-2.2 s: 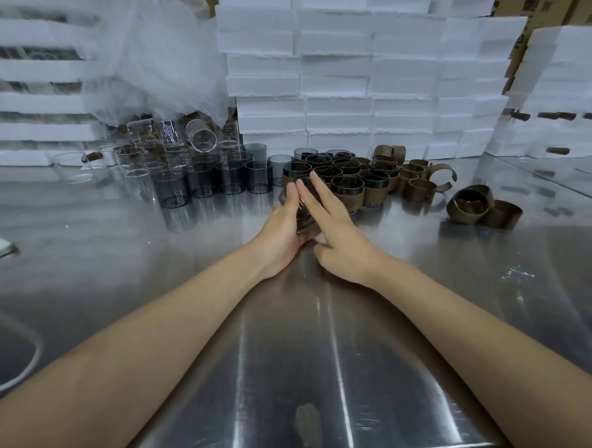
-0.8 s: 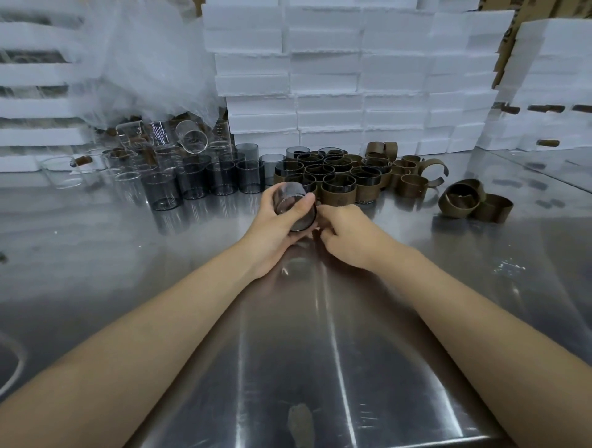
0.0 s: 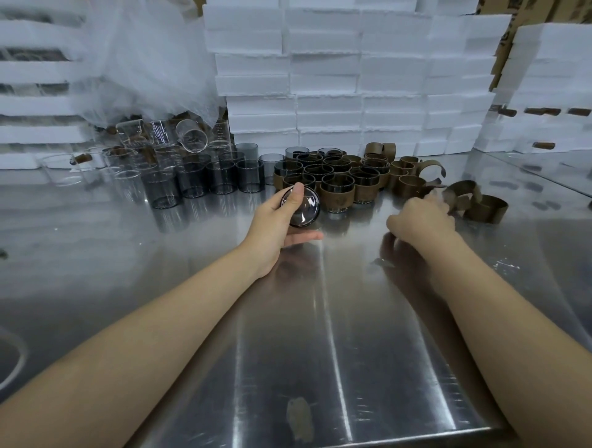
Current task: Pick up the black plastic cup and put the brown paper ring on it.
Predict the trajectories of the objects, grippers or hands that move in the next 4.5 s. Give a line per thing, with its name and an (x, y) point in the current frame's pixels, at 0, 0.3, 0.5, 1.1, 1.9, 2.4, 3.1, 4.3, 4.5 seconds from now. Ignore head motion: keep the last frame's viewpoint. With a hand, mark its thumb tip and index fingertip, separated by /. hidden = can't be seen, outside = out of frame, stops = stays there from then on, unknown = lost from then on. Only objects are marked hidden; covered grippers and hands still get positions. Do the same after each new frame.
smoky black plastic cup: (301, 206) (303, 207) (301, 205) (305, 206) (307, 208) (312, 209) (316, 209) (323, 212) (323, 212)
brown paper ring: (438, 197) (418, 190) (405, 186) (393, 186) (393, 187) (373, 156) (331, 194) (338, 187) (341, 189)
left hand: (302, 185)/(306, 187) (302, 190)/(307, 189) (294, 192)/(304, 192) (297, 197)/(308, 195) (300, 197)/(312, 194) (307, 203)/(316, 191) (313, 204)/(316, 189) (319, 209)/(323, 187) (319, 207)/(322, 186)
right hand: (397, 218)/(412, 212) (404, 178)/(401, 188) (389, 212)/(390, 203) (382, 211)/(392, 187) (392, 209)/(402, 187) (394, 158)/(382, 152) (346, 188)/(342, 202) (359, 190)/(335, 178) (360, 178)/(340, 171)

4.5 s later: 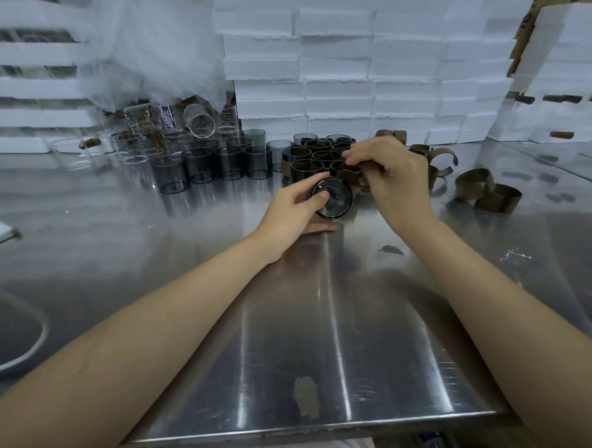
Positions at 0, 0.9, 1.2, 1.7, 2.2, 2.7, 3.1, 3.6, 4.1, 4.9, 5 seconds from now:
smoky black plastic cup: (331, 198) (327, 197) (324, 195) (322, 191) (329, 195) (331, 195) (324, 183) (330, 187) (335, 179) (320, 189) (318, 189)
brown paper ring: (352, 173) (330, 181) (322, 180) (321, 175) (331, 183) (332, 184) (324, 175) (331, 173) (336, 177) (320, 189) (318, 189)
left hand: (328, 193)/(331, 172) (336, 186)/(338, 175) (324, 174)/(333, 172) (312, 180)/(327, 181) (320, 196)/(334, 175) (317, 198)/(324, 169) (316, 183)/(319, 169) (315, 164)/(331, 184) (316, 168)/(326, 176) (312, 218)/(315, 169) (311, 218)/(312, 171)
right hand: (370, 163)/(350, 155) (335, 179)/(319, 163) (330, 175)/(316, 158) (332, 180)/(319, 162) (347, 189)/(322, 171) (344, 187)/(321, 170) (336, 164)/(325, 178) (345, 151)/(324, 166) (352, 152)/(339, 148) (340, 177)/(322, 173) (336, 175)/(322, 175)

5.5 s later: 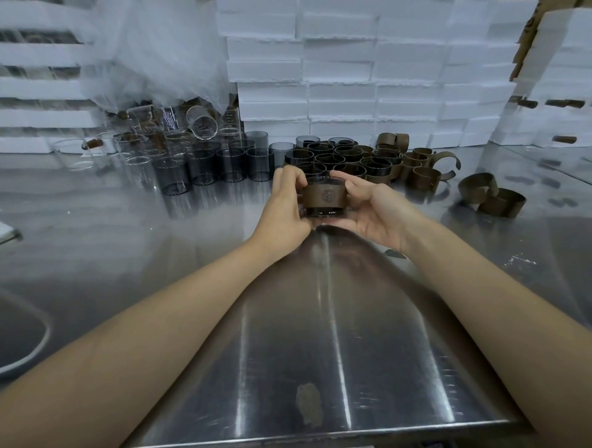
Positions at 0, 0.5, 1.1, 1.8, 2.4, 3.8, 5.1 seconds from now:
smoky black plastic cup: (325, 197) (324, 198) (360, 201) (362, 194) (363, 179) stops
brown paper ring: (325, 196) (323, 199) (357, 204) (360, 195) (367, 181) stops
smoky black plastic cup: (172, 175) (172, 175) (172, 175) (187, 169) (302, 195) (337, 201) (343, 192)
left hand: (323, 219)/(306, 189) (322, 219)/(306, 189) (269, 203)/(256, 187) (223, 192)/(201, 184) (315, 203)/(291, 201) (317, 191)/(322, 192) (345, 209)/(334, 173)
right hand: (344, 187)/(328, 175) (339, 179)/(323, 176) (344, 196)/(370, 193) (351, 202)/(387, 181) (352, 213)/(341, 197) (336, 229)/(320, 185) (343, 228)/(326, 181)

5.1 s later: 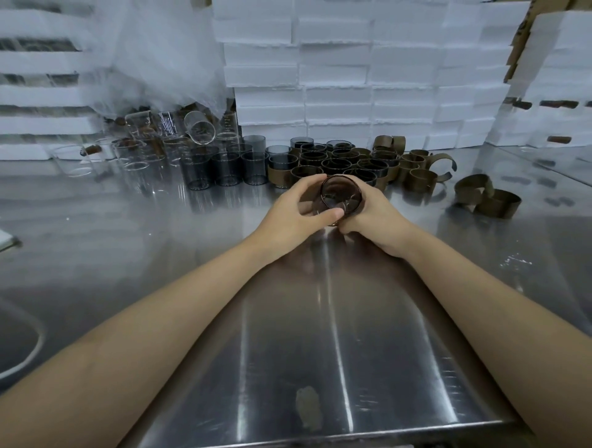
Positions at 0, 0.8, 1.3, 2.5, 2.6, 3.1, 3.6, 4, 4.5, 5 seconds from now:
smoky black plastic cup: (339, 197) (327, 194) (322, 193) (314, 203) (310, 205) (314, 209) (315, 210) (315, 210) (347, 200) (317, 201)
left hand: (342, 213)/(331, 177) (346, 215)/(321, 159) (328, 191)/(327, 175) (308, 172)/(326, 186) (293, 165)/(322, 189) (339, 202)/(329, 194) (319, 186)/(328, 195) (308, 186)/(324, 175) (350, 218)/(349, 174) (338, 208)/(306, 161)
right hand: (340, 231)/(323, 185) (337, 172)/(300, 200) (333, 174)/(310, 210) (327, 191)/(309, 220) (324, 195)/(310, 222) (329, 209)/(316, 224) (330, 231)/(311, 227) (314, 214)/(317, 215) (327, 213)/(346, 196) (316, 230)/(329, 204)

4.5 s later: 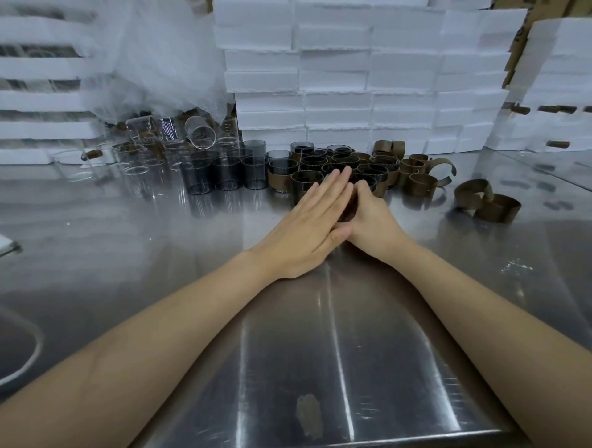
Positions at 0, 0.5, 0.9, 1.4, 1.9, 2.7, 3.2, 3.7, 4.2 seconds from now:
smoky black plastic cup: (347, 205) (318, 206) (322, 199) (327, 205) (302, 191) (317, 198) (310, 193) (304, 201) (316, 205)
left hand: (351, 223)/(349, 179) (338, 213)/(306, 166) (326, 174)/(347, 203) (338, 201)/(349, 204) (311, 176)/(320, 189) (311, 175)/(316, 193) (322, 185)/(285, 171) (309, 184)/(305, 173) (315, 192)/(322, 186)
right hand: (327, 218)/(346, 201) (317, 235)/(329, 209) (319, 229)/(314, 195) (330, 238)/(316, 194) (333, 218)/(313, 176) (320, 232)/(313, 213) (313, 211)/(321, 172) (328, 199)/(326, 219) (395, 202)/(389, 205)

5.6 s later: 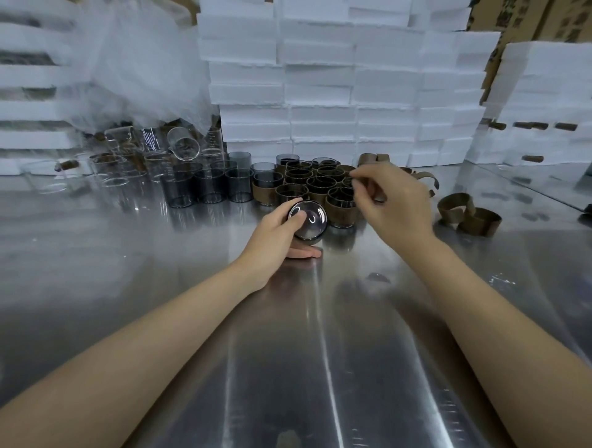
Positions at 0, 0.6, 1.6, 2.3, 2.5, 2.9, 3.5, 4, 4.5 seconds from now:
smoky black plastic cup: (307, 221) (311, 223) (314, 214) (314, 213) (312, 216) (310, 217) (308, 217) (317, 213) (311, 204)
brown paper ring: (372, 188) (312, 197) (315, 211) (309, 210) (309, 211) (311, 213) (307, 204) (317, 212) (310, 210)
left hand: (303, 211)/(310, 197) (311, 218)/(313, 202) (328, 223)/(324, 197) (311, 219)/(314, 198) (308, 225)/(309, 196) (302, 221)/(308, 199) (298, 192)/(310, 206) (294, 189)/(312, 211) (298, 197)/(305, 197)
right hand: (359, 178)/(354, 171) (332, 198)/(313, 170) (327, 198)/(321, 190) (327, 205)/(316, 194) (328, 205)/(315, 194) (325, 202)/(321, 208) (314, 189)/(295, 213) (341, 171)/(296, 201) (324, 182)/(299, 198)

